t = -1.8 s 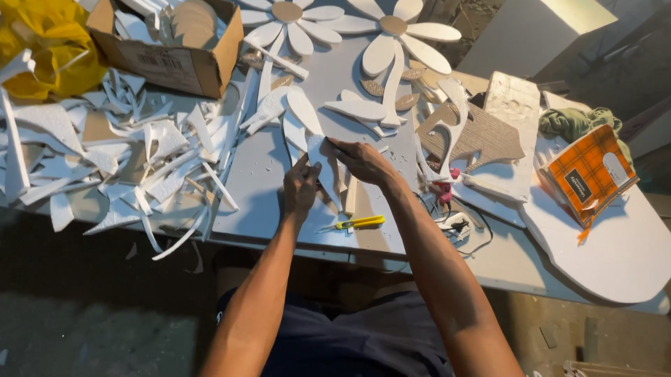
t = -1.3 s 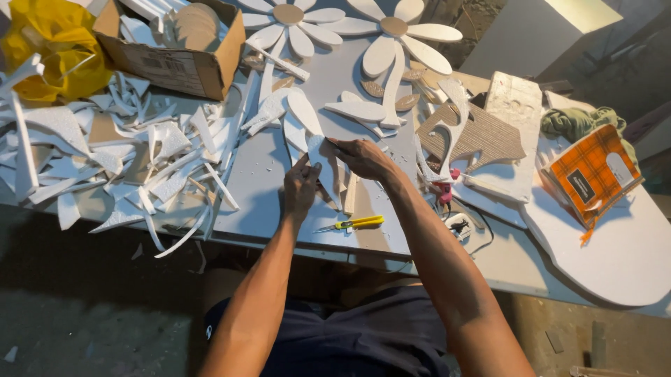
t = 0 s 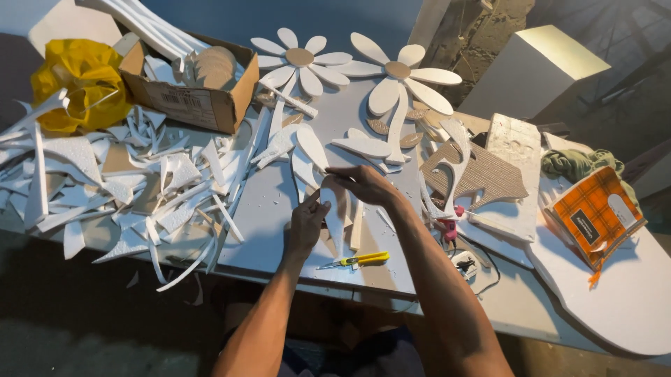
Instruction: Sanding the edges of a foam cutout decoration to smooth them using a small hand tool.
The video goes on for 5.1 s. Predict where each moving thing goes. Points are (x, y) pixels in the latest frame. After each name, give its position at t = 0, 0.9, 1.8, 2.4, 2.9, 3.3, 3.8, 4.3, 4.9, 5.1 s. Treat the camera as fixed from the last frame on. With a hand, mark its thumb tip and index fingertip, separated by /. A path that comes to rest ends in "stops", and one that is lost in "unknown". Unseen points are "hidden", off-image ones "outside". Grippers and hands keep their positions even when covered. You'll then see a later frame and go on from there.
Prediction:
white foam petal cutout: (332, 215) (334, 210) (334, 211) (335, 210) (330, 207) (333, 213) (325, 200) (329, 213) stops
dark sandpaper pad: hidden hidden hidden hidden hidden hidden (367, 190) (342, 180) (329, 168) (334, 171)
left hand: (327, 202)/(319, 193) (328, 203)/(322, 193) (328, 204)/(322, 193) (332, 205)/(326, 194) (325, 201)/(319, 190) (326, 204)/(320, 192) (323, 195)/(323, 187) (333, 199)/(337, 193) (336, 198)/(336, 193) (340, 199)/(339, 192)
right hand: (334, 179)/(324, 170) (350, 179)/(336, 169) (350, 172)/(340, 174) (358, 177)/(343, 166) (337, 185)/(333, 172) (334, 172)/(324, 163) (368, 198)/(367, 183) (341, 189)/(344, 170) (334, 174)/(324, 161) (340, 169)/(325, 160)

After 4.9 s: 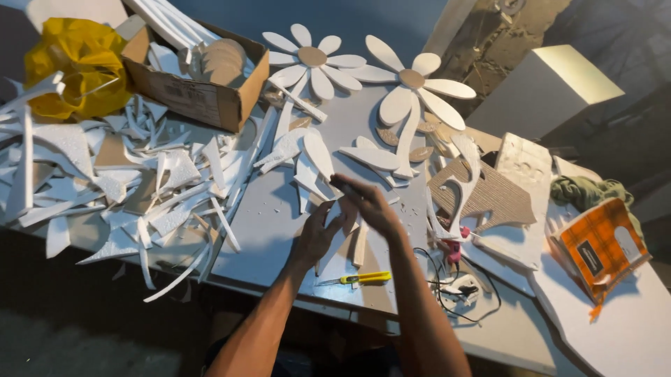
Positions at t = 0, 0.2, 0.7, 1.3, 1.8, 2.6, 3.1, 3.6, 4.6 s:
white foam petal cutout: (335, 228) (338, 228) (333, 232) (338, 224) (326, 207) (318, 212) (319, 210) (323, 206) (314, 206)
dark sandpaper pad: (338, 182) (343, 185) (354, 192) (368, 200) (370, 212) hidden hidden hidden hidden
left hand: (342, 213)/(341, 206) (346, 216)/(345, 207) (339, 210)/(338, 203) (347, 215)/(344, 203) (336, 203)/(331, 220) (342, 215)/(341, 220) (345, 226)/(343, 229) (347, 219)/(346, 213) (338, 213)/(339, 209)
right hand: (342, 188)/(333, 173) (349, 184)/(334, 173) (343, 202)/(328, 192) (368, 205)/(366, 190) (351, 207)/(364, 199) (343, 223)/(331, 202) (345, 225)/(337, 201) (319, 184)/(308, 162) (336, 215)/(322, 192)

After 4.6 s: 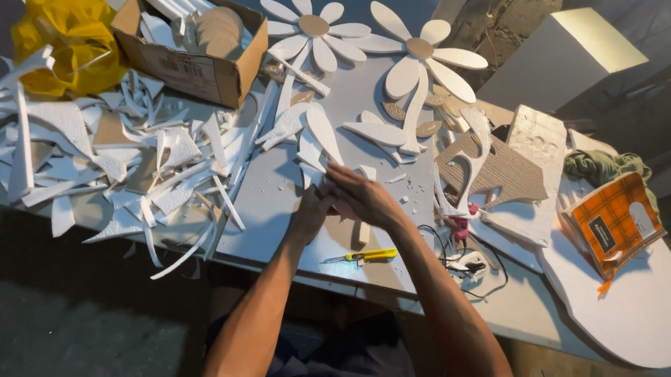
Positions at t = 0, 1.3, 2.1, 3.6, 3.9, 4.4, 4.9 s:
white foam petal cutout: (318, 182) (383, 174) (387, 174) (376, 125) (368, 126) (371, 113) (321, 118)
white teardrop foam petal: (322, 133) (322, 133) (328, 133) (309, 130) stops
small stack of white foam petals: (375, 132) (375, 132) (375, 132) (375, 132) (360, 124) (367, 121) (300, 124)
left hand: (342, 189)/(343, 185) (287, 131)/(279, 121) (308, 175)/(338, 162) (277, 177)/(267, 156) (288, 173)/(285, 160) (302, 178)/(295, 175) (300, 176)/(293, 174)
right hand: (340, 191)/(324, 168) (392, 193)/(391, 195) (392, 194)/(393, 195) (380, 140)/(386, 125) (369, 145)/(380, 120) (353, 131)/(380, 122) (309, 133)/(340, 126)

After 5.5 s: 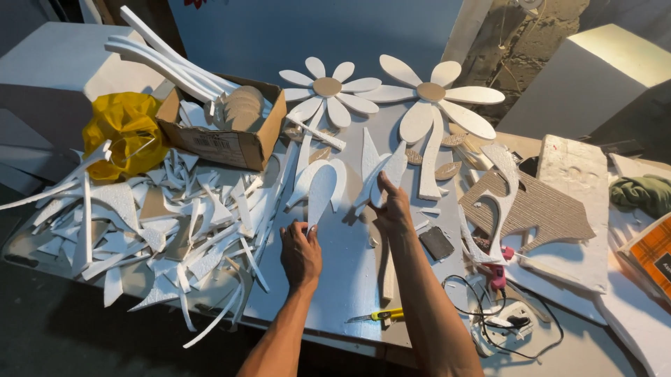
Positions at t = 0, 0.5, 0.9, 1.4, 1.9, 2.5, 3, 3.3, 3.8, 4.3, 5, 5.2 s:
white foam petal cutout: (391, 174) (380, 174) (376, 158) (368, 172) (361, 184) (361, 184) (361, 184) (361, 184) (361, 184) (394, 173) (396, 180) (396, 180)
small stack of white foam petals: (370, 171) (360, 174) (355, 158) (354, 178) stops
long white foam petal: hidden hidden hidden hidden hidden hidden hidden hidden hidden (162, 84) (347, 191) (342, 189)
left hand: (313, 227)/(308, 230) (310, 225)/(306, 226) (307, 228)/(303, 220) (333, 230)/(306, 208) (334, 227)/(313, 206) (335, 225)/(309, 201) (311, 231)/(288, 209) (196, 131)/(199, 120) (203, 119)/(184, 122) (151, 70)/(130, 61) (324, 173)/(317, 179) (322, 209)/(314, 216)
right hand: (380, 170)/(379, 177) (368, 174)/(380, 177) (362, 153)/(376, 156) (359, 173)/(367, 149) (357, 135)/(372, 106) (363, 176)/(387, 165) (373, 191)/(398, 188) (373, 192)/(396, 182) (364, 176)/(395, 178) (373, 183)/(416, 166) (372, 204)/(374, 204) (380, 183)/(386, 180)

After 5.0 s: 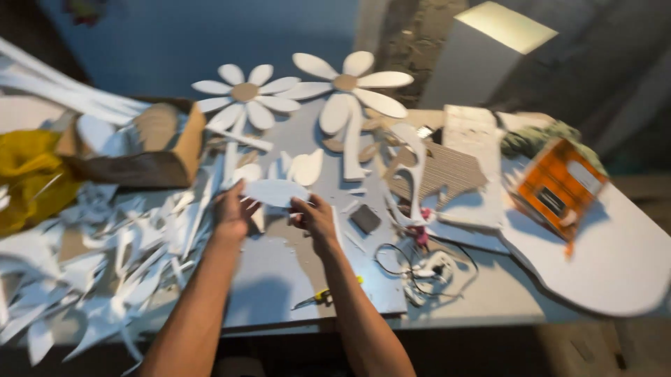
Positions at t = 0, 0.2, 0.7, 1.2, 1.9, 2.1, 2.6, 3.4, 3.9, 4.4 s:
white foam petal cutout: (312, 168) (312, 168) (312, 168) (312, 168) (310, 165) (299, 167) (314, 155) (320, 162) stops
white teardrop foam petal: (246, 174) (246, 174) (246, 174) (246, 174) (251, 191) (250, 190) (270, 172) (272, 178) stops
small stack of white foam petals: (291, 167) (291, 167) (291, 167) (291, 167) (293, 178) (289, 179) (303, 166) stops
long white foam petal: (275, 193) (268, 191) (289, 164) stops
left hand: (247, 181)/(243, 188) (251, 214)/(246, 222) (252, 247)/(254, 248) (264, 245)/(236, 229) (263, 205)/(233, 192) (272, 207)/(240, 198) (281, 187)/(255, 169) (304, 219)/(303, 213) (282, 229)/(282, 222) (179, 229)/(146, 204)
right hand: (292, 199)/(296, 198) (294, 179)/(302, 174) (284, 235)/(281, 224) (280, 237)/(273, 229) (293, 185)/(320, 168) (287, 169)/(305, 182) (315, 164)/(333, 166) (347, 193)/(341, 187) (359, 197)/(356, 193) (348, 256)/(355, 252)

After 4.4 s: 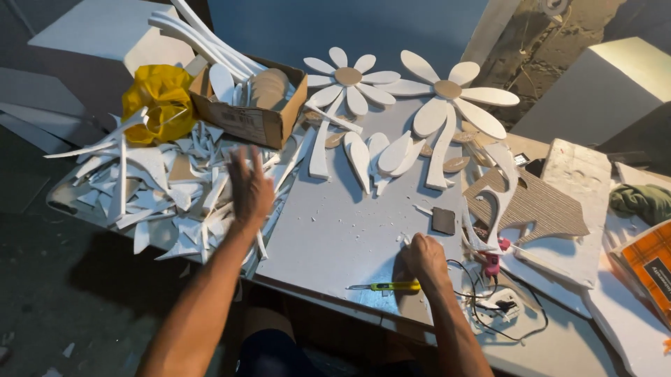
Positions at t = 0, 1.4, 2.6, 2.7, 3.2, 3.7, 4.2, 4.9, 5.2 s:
brown wood-grain sheet with cutouts: (533, 205) (533, 205) (533, 205) (533, 205) (535, 207) (554, 182) (460, 155) (353, 196) (355, 197)
yellow utility knife: (392, 286) (392, 286) (392, 286) (392, 286) (392, 286) (392, 286) (392, 286) (380, 286) (423, 253)
left hand: (270, 176)/(253, 145) (332, 235)/(325, 219) (321, 212)/(326, 221) (324, 215)/(326, 222) (335, 219)/(331, 230) (367, 238)/(355, 216) (392, 150)/(391, 153) (325, 207)/(323, 192) (326, 210)/(322, 197)
right hand: (405, 257)/(413, 256) (286, 161)/(287, 161) (336, 216)/(332, 206) (344, 217)/(339, 203) (532, 221)/(595, 238) (551, 193)/(575, 199) (486, 183)/(517, 180) (388, 294)/(384, 278) (428, 261)/(429, 260)

